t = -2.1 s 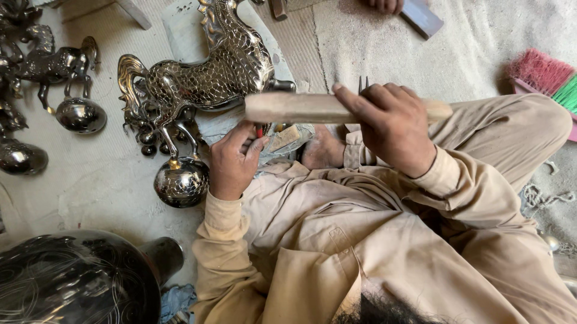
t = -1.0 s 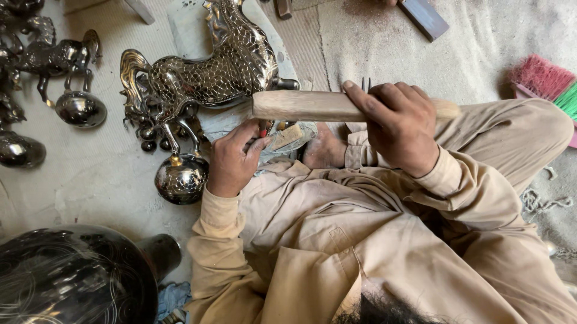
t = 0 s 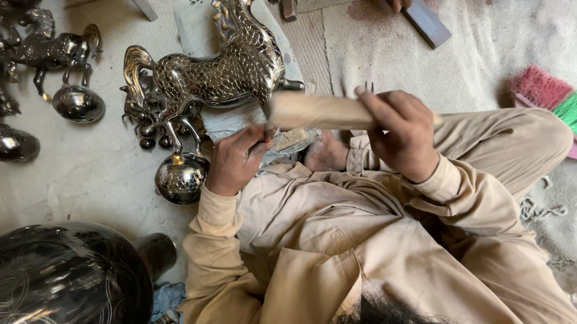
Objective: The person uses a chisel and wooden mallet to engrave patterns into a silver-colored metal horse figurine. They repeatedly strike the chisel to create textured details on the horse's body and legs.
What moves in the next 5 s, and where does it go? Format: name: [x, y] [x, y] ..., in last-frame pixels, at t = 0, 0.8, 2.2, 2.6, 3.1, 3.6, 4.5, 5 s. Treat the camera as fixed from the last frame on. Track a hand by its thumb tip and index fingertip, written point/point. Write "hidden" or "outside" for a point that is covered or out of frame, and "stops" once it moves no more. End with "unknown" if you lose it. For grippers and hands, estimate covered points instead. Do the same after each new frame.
wooden stick mallet: [352, 113] [319, 103] [414, 101] [413, 106] [434, 95] [423, 105] [427, 103] [426, 99]
small chisel with red band: [269, 134] [166, 155] [336, 99] [335, 101] stops
left hand: [271, 142]/[269, 125] [171, 157]/[167, 155] [335, 115]/[343, 83] [336, 119]/[342, 89] [335, 118]/[341, 89] [334, 118]/[343, 90] [331, 122]/[341, 90] [331, 119]/[347, 90]
right hand: [371, 117]/[357, 92] [320, 143]/[318, 125] [414, 141]/[426, 91] [431, 127]/[431, 89] [433, 125]/[444, 82] [437, 125]/[442, 85] [441, 120]/[433, 82] [440, 121]/[438, 79]

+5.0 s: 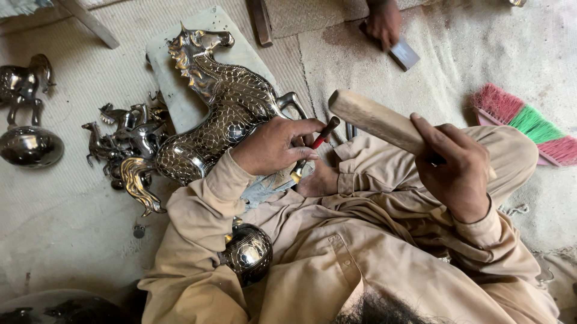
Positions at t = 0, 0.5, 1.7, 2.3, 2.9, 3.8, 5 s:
large engraved silver horse figurine: [223, 124] [223, 124] [223, 124] [223, 124] [223, 124] [223, 124] [230, 146]
wooden stick mallet: [406, 133] [405, 136] [448, 126] [468, 108] [491, 86] hidden hidden
small chisel with red band: [318, 141] [315, 146] [88, 182] [139, 244] [141, 240] [136, 237] [99, 248]
left hand: [317, 156]/[330, 126] [313, 158]/[325, 128] [108, 176]/[98, 171] [137, 239]/[142, 234] [142, 233]/[151, 230] [138, 232]/[146, 227] [104, 248]/[118, 233]
right hand: [420, 152]/[418, 117] [415, 148]/[418, 115] [464, 135]/[470, 113] [288, 142]/[281, 125] [318, 118]/[314, 101] [417, 128]/[414, 113] [316, 123]/[302, 85]

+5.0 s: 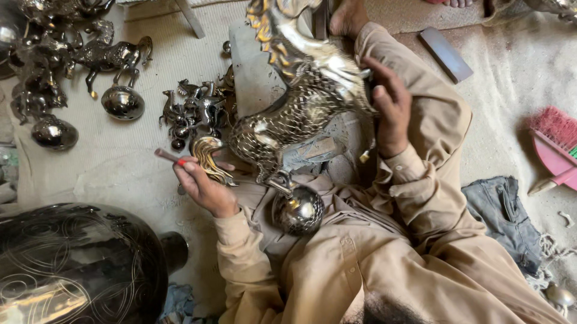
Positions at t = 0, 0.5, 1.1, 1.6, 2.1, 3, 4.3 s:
large engraved silver horse figurine: [296, 113] [343, 143] [309, 156] [308, 158] [323, 149] [319, 168] [319, 168]
small chisel with red band: [181, 162] [257, 189] [253, 185] [272, 185] [299, 177] [262, 210] [199, 198]
left hand: [185, 163]/[195, 157] [259, 193]/[267, 184] [257, 187]/[262, 182] [276, 183]/[276, 178] [304, 177]/[299, 170] [265, 205]/[267, 202] [207, 191]/[197, 187]
right hand: [379, 91]/[372, 61] [432, 122]/[440, 81] [360, 130]/[352, 109] [363, 115]/[364, 128] [381, 85]/[387, 107] [426, 121]/[432, 105] [468, 147]/[482, 132]

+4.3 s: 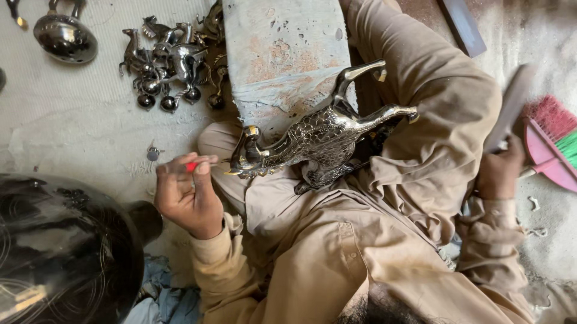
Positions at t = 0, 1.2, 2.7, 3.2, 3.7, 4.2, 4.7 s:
wooden stick mallet: [505, 117] [315, 70] [331, 94] [325, 107] [333, 120] [354, 131] [322, 110]
small chisel with red band: [191, 167] [213, 127] [223, 136] [232, 141] [242, 146] [197, 145] [230, 137]
left hand: [201, 159]/[189, 154] [232, 134]/[212, 115] [234, 141]/[221, 128] [241, 146]/[230, 129] [249, 153]/[242, 142] [223, 147]/[207, 133] [240, 148]/[236, 123]
right hand: [474, 137]/[491, 123] [318, 67]/[276, 47] [341, 86]/[305, 73] [366, 110]/[337, 90] [369, 138]/[353, 105] [376, 146]/[373, 115] [362, 126]/[339, 89]

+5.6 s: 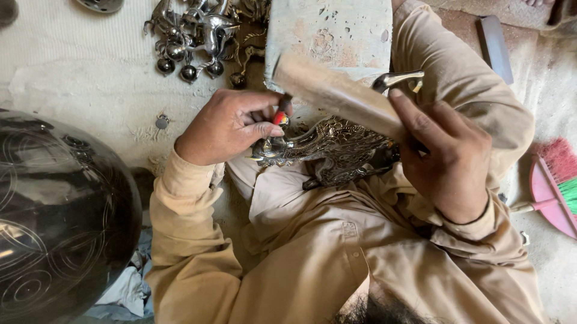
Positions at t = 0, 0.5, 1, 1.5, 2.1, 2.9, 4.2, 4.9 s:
wooden stick mallet: [374, 110] [373, 105] [370, 92] [358, 52] [333, 48] [379, 71] [340, 63] [345, 62]
small chisel with red band: [279, 117] [276, 116] [268, 118] [253, 115] [242, 118] [245, 119] [234, 120] [231, 122]
left hand: [280, 131]/[287, 113] [277, 132]/[282, 110] [272, 133]/[277, 114] [264, 131]/[260, 112] [256, 131]/[251, 103] [257, 133]/[248, 113] [255, 123]/[228, 111] [252, 123]/[225, 113]
right hand: [415, 130]/[415, 86] [407, 129]/[396, 83] [400, 112]/[390, 70] [389, 77]/[375, 34] [381, 66]/[340, 20] [368, 73]/[329, 45] [291, 68]/[248, 38] [298, 81]/[265, 47]

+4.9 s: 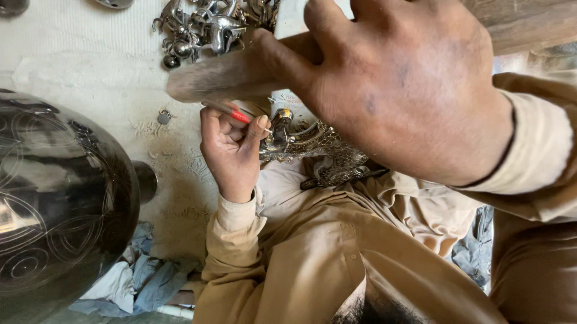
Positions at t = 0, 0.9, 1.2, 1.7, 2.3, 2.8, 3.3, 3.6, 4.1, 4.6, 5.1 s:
wooden stick mallet: [361, 50] [319, 58] [331, 62] [337, 70] [347, 76] [373, 85] [374, 89] [393, 94] [397, 95] [377, 100] [381, 113]
small chisel with red band: [241, 116] [242, 120] [243, 120] [246, 121] [249, 124] [253, 126] [253, 125] [259, 126] [262, 126] [266, 128] hidden
left hand: [262, 118]/[235, 108] [266, 119]/[239, 110] [265, 121]/[242, 111] [267, 122]/[247, 123] [269, 124]/[251, 125] [269, 125]/[254, 124] [268, 127]/[256, 125] [272, 128]/[258, 128] [272, 129]/[261, 129] [274, 132]/[265, 127] [276, 137]/[272, 128]
right hand: [313, 68]/[283, 34] [325, 64]/[265, 32] [334, 67]/[278, 38] [334, 79]/[281, 48] [357, 86]/[306, 55] [357, 83]/[312, 56] [369, 93]/[330, 66] [380, 90]/[343, 64] [399, 88]/[362, 70] [416, 90]/[377, 78] [423, 104]/[393, 91]

